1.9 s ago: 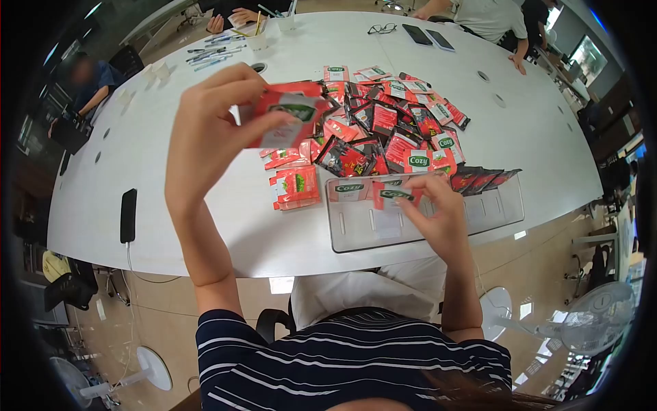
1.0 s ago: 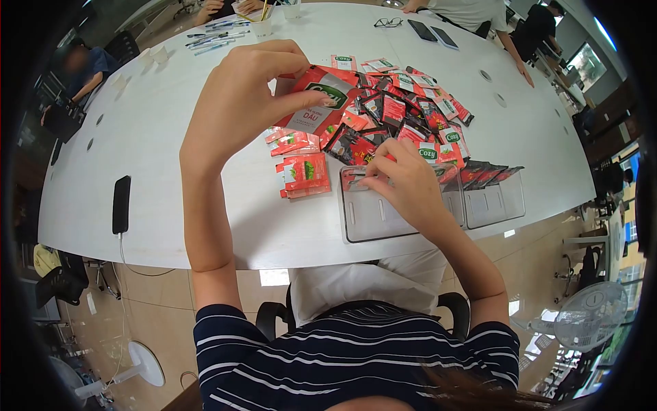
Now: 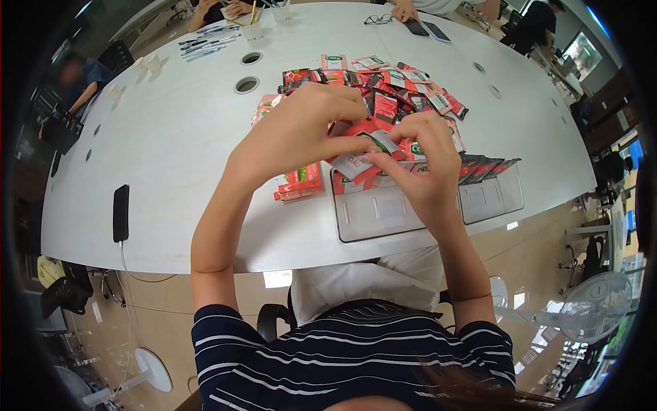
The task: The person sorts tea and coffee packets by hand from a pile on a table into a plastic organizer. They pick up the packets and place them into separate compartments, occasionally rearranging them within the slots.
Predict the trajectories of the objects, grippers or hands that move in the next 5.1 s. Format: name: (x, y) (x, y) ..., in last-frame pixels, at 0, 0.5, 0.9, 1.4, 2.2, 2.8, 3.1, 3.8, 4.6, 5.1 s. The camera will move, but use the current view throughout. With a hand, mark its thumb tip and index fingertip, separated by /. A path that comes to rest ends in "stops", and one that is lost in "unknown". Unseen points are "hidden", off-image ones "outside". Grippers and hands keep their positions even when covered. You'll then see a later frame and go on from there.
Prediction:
red Cozy tea packet: (364, 152) (412, 177) (391, 178) stops
red Cozy tea packet: hidden (368, 103) (362, 97) (383, 127) (428, 174) stops
black and red coffee packet: hidden hidden hidden hidden (389, 105) (389, 105) (389, 105) (385, 100) (411, 120) (414, 195)
left hand: (364, 146)/(350, 127) (355, 124)/(358, 107) (354, 132)/(348, 95) (371, 156)/(372, 125) (387, 278)/(402, 296) (315, 324)/(350, 365) (341, 132)/(358, 108) (381, 108)/(360, 99) (401, 115)/(388, 115) (370, 198)/(357, 203)
right hand: (374, 159)/(394, 140) (429, 179)/(439, 171) (407, 180)/(416, 168) (406, 168)/(423, 135) (440, 181)/(447, 171) (437, 171)/(443, 145) (484, 163)/(497, 150) (542, 213)/(530, 193) (539, 210)/(526, 194) (534, 220)/(530, 208)

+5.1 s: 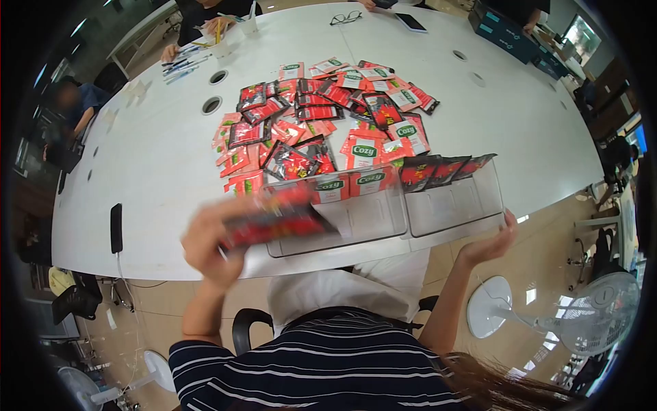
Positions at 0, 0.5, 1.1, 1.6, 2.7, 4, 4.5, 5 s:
black and red coffee packet: hidden (397, 265) (450, 259) (481, 236) (416, 190) (413, 181) stops
black and red coffee packet: (275, 223) (346, 268) (402, 299) (387, 264) (375, 273) (446, 226) (421, 186) (417, 183)
black and red coffee packet: hidden (414, 321) (419, 323) (368, 262) (355, 273) (361, 294) (351, 289) (353, 291)
left hand: (254, 223)/(237, 229) (379, 302)/(381, 305) (391, 308)/(394, 303) (377, 266)/(376, 261) (367, 276)/(367, 272) (357, 303)/(354, 279) (347, 294)/(340, 275) (351, 294)/(344, 276)
right hand: (512, 228)/(509, 213) (406, 263)/(404, 214) (453, 255)/(465, 215) (481, 240)/(520, 204) (418, 192)/(428, 163) (468, 230)/(470, 228) (424, 197)/(428, 154) (418, 200)/(415, 152)

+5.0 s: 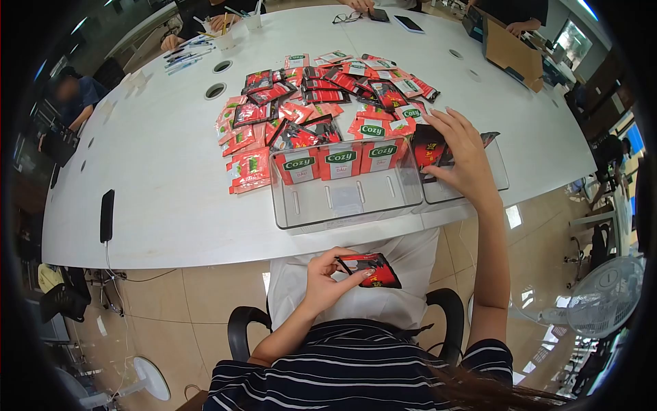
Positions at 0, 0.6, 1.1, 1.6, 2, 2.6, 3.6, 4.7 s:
black and red coffee packet: (430, 153) (431, 176) (431, 176) (431, 176) hidden hidden hidden hidden
black and red coffee packet: (369, 270) (382, 259) (370, 249) (471, 185) (440, 175) (436, 176) (431, 160) (430, 157)
left hand: (366, 274)/(358, 254) (381, 263)/(372, 241) (349, 251)/(335, 235) (351, 259)/(346, 258) (330, 231)/(333, 221) (327, 231)/(334, 222) stops
right hand: (431, 170)/(429, 118) (402, 248)/(404, 223) (398, 263)/(407, 249) (501, 175)/(503, 173) (440, 166)/(448, 155) (437, 193)/(436, 159) (431, 187)/(424, 113) (429, 179)/(420, 121)

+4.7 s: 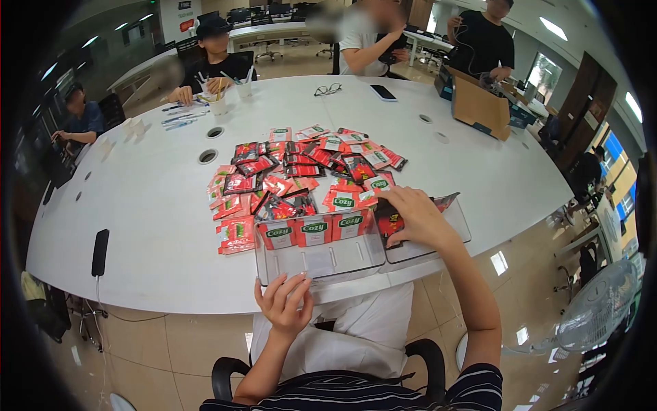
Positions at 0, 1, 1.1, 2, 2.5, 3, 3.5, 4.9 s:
black and red coffee packet: (390, 223) (390, 236) stops
black and red coffee packet: hidden (239, 185) (239, 185) (239, 185) (239, 185) (252, 172) (241, 135) (259, 264)
left hand: (302, 291)/(307, 284) (303, 290)/(308, 282) (303, 290)/(308, 282) (292, 297)/(291, 286) (237, 195)/(249, 168) (247, 182)/(252, 168) (231, 146)/(232, 136) (226, 269)/(252, 263)
right hand: (391, 242)/(381, 193) (392, 262)/(399, 266) (391, 263)/(395, 266) (490, 225)/(470, 207) unknown

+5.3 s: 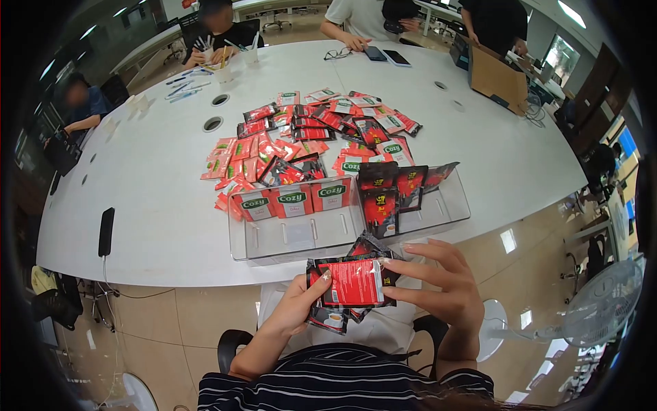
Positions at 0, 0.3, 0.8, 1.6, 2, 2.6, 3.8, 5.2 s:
black and red coffee packet: (351, 283) (368, 285) (440, 206) (381, 210) (382, 201) (380, 198) (370, 208) hidden
black and red coffee packet: (369, 250) (370, 252) (375, 291) (378, 291) (377, 290) (373, 289) (376, 271) (378, 205)
black and red coffee packet: (326, 314) (328, 313) (339, 289) (344, 286) (343, 287) (341, 286) (340, 280) (341, 276)
left hand: (324, 275)/(342, 276) (329, 280)/(343, 278) (348, 292)/(356, 277) (351, 291)/(362, 277) (350, 290)/(357, 283) (348, 288)/(358, 275) (346, 277)/(354, 263) (334, 253)/(352, 259)
right hand: (408, 296)/(390, 292) (412, 297)/(399, 291) (473, 204)/(470, 197) (389, 229)/(406, 213) (386, 213)/(396, 189) (381, 217)/(412, 208) (386, 201)/(391, 195) (385, 218)/(364, 159)

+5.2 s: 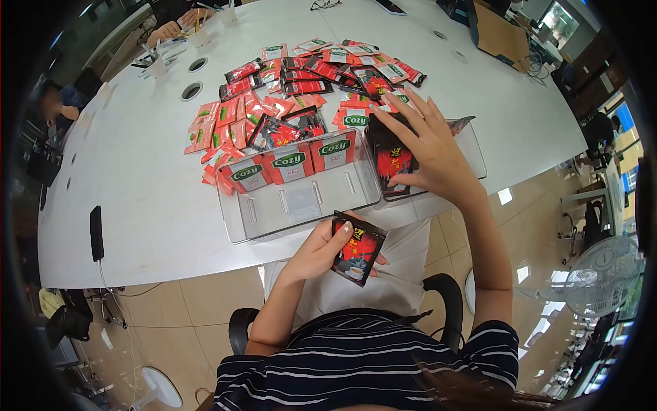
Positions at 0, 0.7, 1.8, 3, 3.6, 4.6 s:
black and red coffee packet: (356, 249) (373, 233) (395, 171) (407, 185) stops
left hand: (348, 224)/(368, 229) (354, 223)/(373, 227) (370, 234)/(380, 230) unknown
right hand: (400, 179)/(377, 111) (384, 233)/(396, 214) (397, 188)/(378, 109) unknown

